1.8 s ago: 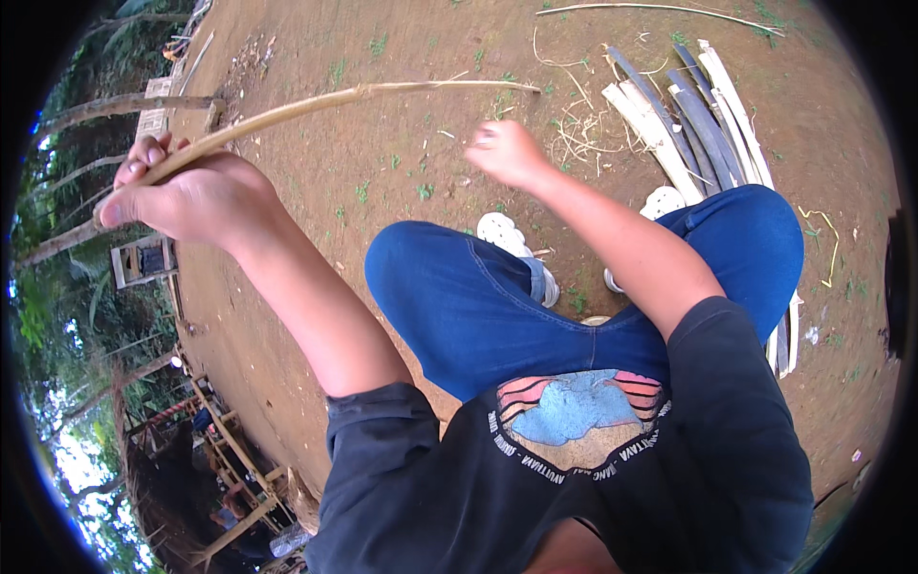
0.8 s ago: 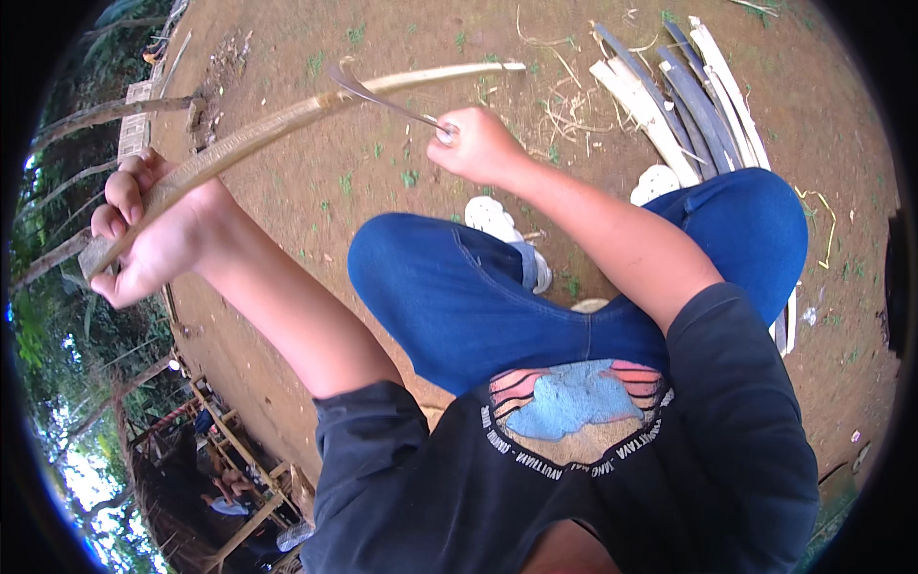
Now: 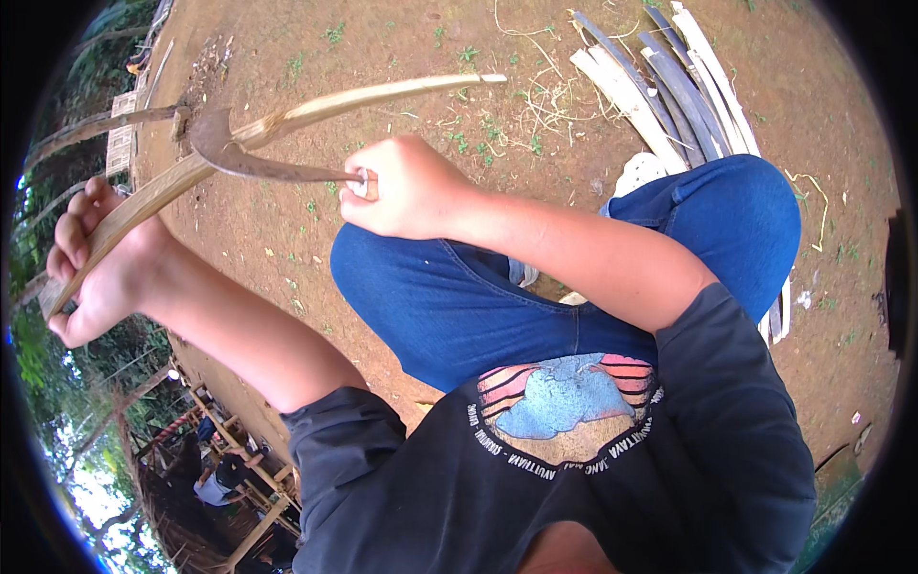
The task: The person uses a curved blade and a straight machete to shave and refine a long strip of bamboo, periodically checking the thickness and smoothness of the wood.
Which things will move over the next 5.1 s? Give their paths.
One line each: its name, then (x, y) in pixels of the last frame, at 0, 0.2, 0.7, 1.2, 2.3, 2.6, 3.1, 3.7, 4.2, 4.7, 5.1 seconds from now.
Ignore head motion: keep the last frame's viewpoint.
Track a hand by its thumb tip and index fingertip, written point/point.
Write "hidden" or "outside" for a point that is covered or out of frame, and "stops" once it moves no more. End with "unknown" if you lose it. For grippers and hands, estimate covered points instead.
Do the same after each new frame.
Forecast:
long bamboo strip with dark outer skin: (270, 128) (272, 132) (269, 129) (268, 109) (262, 141) (248, 140) (253, 132) (259, 124) (246, 126) (226, 114) (224, 130)
curved sickle with wooden handle: (308, 174) (427, 148) (473, 113) (472, 107) (461, 125) (370, 143) (437, 136) (508, 129) (515, 128) (361, 106) (356, 133)
left hand: (57, 316)/(78, 264) (62, 325)/(81, 279) (54, 313)/(73, 264) (37, 277)/(58, 230) (43, 282)/(61, 263) (37, 273)/(55, 254) unknown
right hand: (356, 192)/(372, 189) (436, 162)/(445, 165) (475, 147)/(486, 147) (463, 131)/(474, 136) (454, 148)/(465, 150) (404, 170)/(418, 167) (458, 151)/(470, 153) (509, 153)/(519, 155) (507, 142)/(518, 143) (393, 169)/(425, 163) (384, 186)/(408, 181)

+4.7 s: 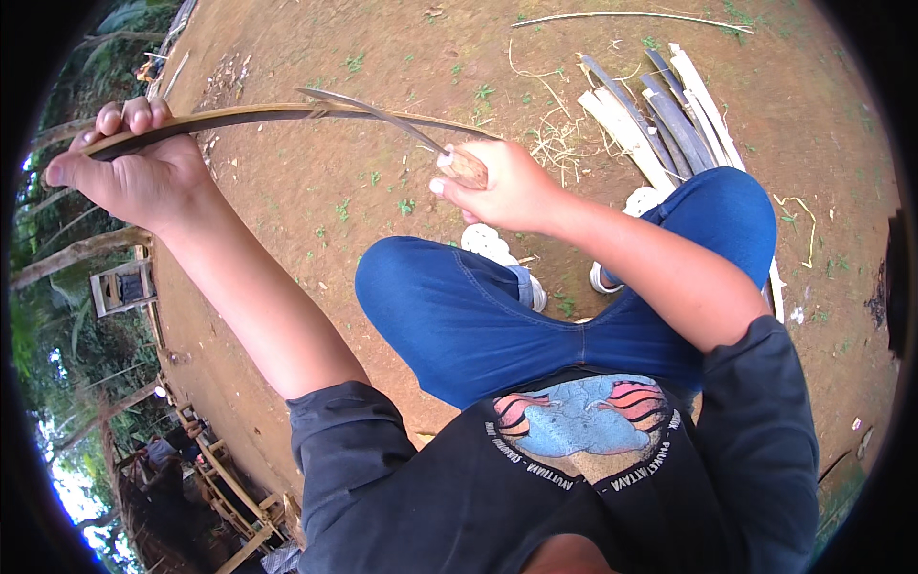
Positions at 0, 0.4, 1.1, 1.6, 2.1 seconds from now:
long bamboo strip with dark outer skin: (294, 110) (301, 120) (299, 90) (276, 103) (277, 97)
curved sickle with wooden handle: (409, 128) (403, 151) (489, 134) (490, 119) (466, 132)
left hand: (48, 204)/(98, 144) (52, 173)/(91, 154) (88, 76)/(107, 81) unknown
right hand: (435, 187)/(461, 185) (426, 201)/(445, 200) (495, 182)/(508, 183) (492, 171)/(512, 174) (487, 169)/(500, 171)

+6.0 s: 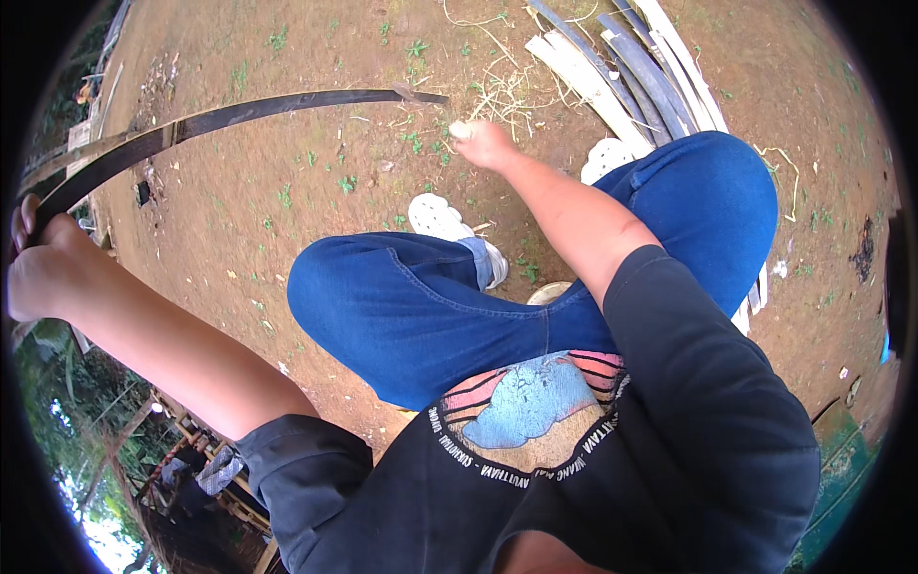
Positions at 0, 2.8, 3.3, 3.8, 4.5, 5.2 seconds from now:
long bamboo strip with dark outer skin: hidden hidden hidden (199, 133) (203, 134) (214, 152)
curved sickle with wooden handle: (438, 118) (379, 142) (414, 127) (432, 127) (435, 112) (447, 160)
right hand: (451, 144)/(456, 138) (394, 167)/(399, 163) (431, 154)/(431, 146) (439, 156)/(445, 150) (443, 142)/(451, 139) (461, 184)/(473, 174)

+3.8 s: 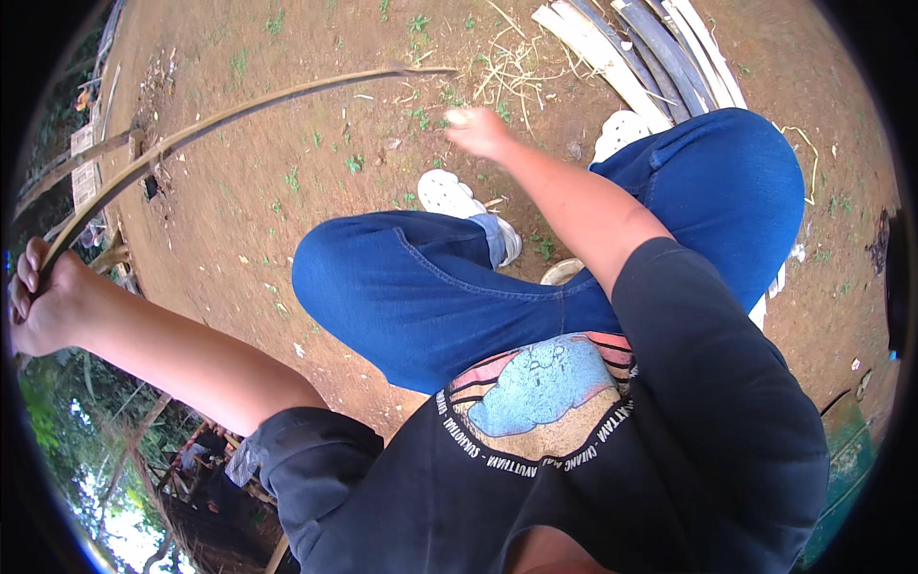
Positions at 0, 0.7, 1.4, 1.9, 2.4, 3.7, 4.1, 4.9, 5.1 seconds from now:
long bamboo strip with dark outer skin: (194, 131) (198, 132) (215, 145) (218, 145) (218, 139) (208, 147) (211, 143) (151, 166) (153, 172)
curved sickle with wooden handle: (438, 105) (440, 89) (454, 138) (453, 140) (434, 135) (432, 135) (438, 134) (256, 144) (164, 235)
right hand: (446, 134)/(452, 127) (449, 120)/(458, 116) (469, 162)/(482, 151) (463, 165)/(471, 154) (445, 163)/(456, 146) (452, 160)/(462, 142) (446, 164)/(458, 149) (284, 160)/(310, 174) (213, 280)/(266, 249)

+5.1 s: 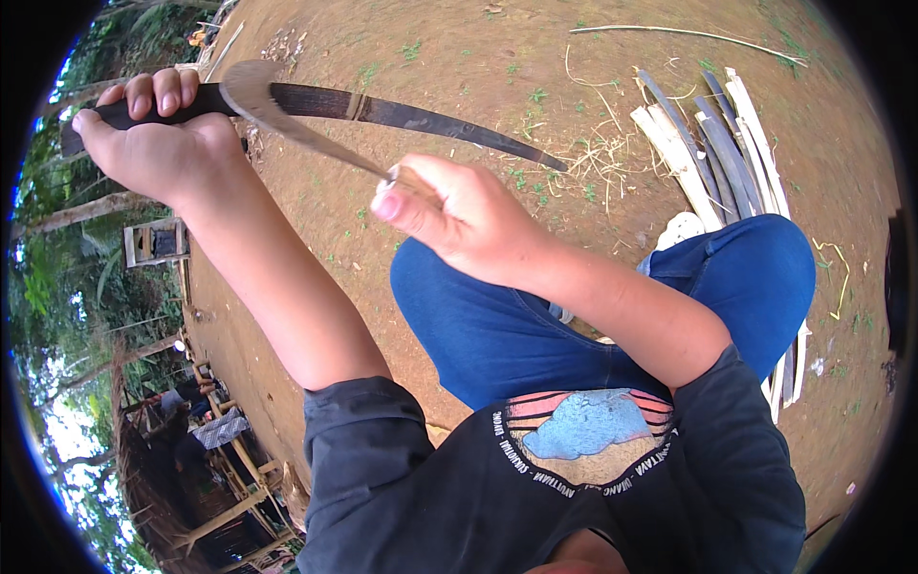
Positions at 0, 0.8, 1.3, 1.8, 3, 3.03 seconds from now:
long bamboo strip with dark outer skin: (344, 105) (328, 115) (332, 112) (332, 106) stops
curved sickle with wooden handle: (341, 154) (410, 145) (469, 141) (396, 141) (442, 133) (463, 140)
left hand: (84, 123)/(124, 94) (92, 134)/(123, 119) (91, 131)/(120, 117) (86, 116)/(118, 109) (101, 94)/(118, 101) (100, 96)/(118, 103)
right hand: (382, 202)/(411, 211) (439, 176)/(445, 197) (482, 168)/(487, 196) (411, 183)/(424, 203) (445, 166)/(455, 194) (462, 165)/(469, 196)

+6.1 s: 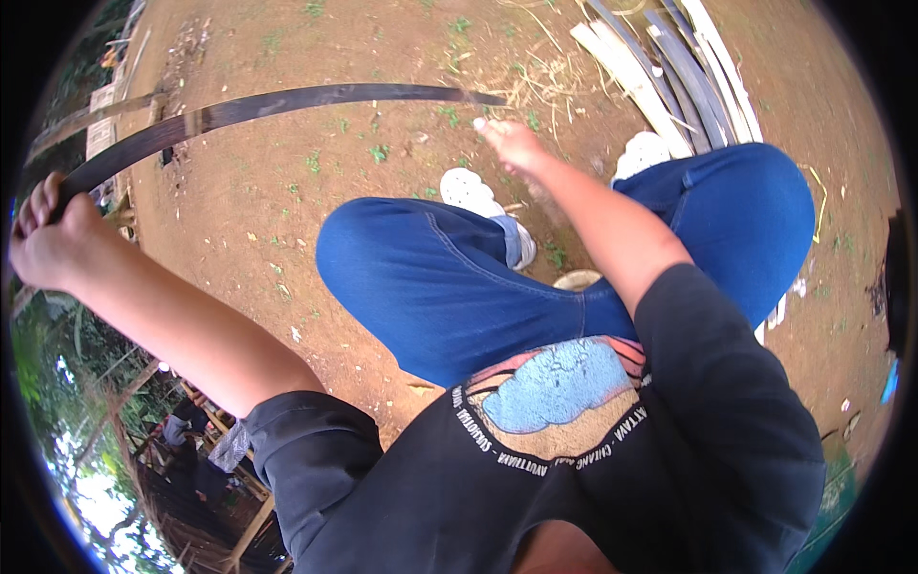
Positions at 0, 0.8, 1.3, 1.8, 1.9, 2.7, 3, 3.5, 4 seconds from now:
long bamboo strip with dark outer skin: hidden (211, 122) (221, 111) (225, 110) (222, 117) (121, 120) (155, 118) (178, 100) (192, 91)
curved sickle with wooden handle: (473, 105) (285, 136) (353, 106) (415, 97) (441, 102) (76, 163) (254, 92) (232, 96) (239, 93)
right hand: (474, 125)/(484, 141) (321, 154)/(358, 177) (386, 126)/(399, 147) (439, 120)/(444, 142) (453, 119)/(454, 139) (105, 196)/(202, 212) (282, 122)/(329, 170) (260, 132)/(319, 168) (270, 124)/(327, 158)

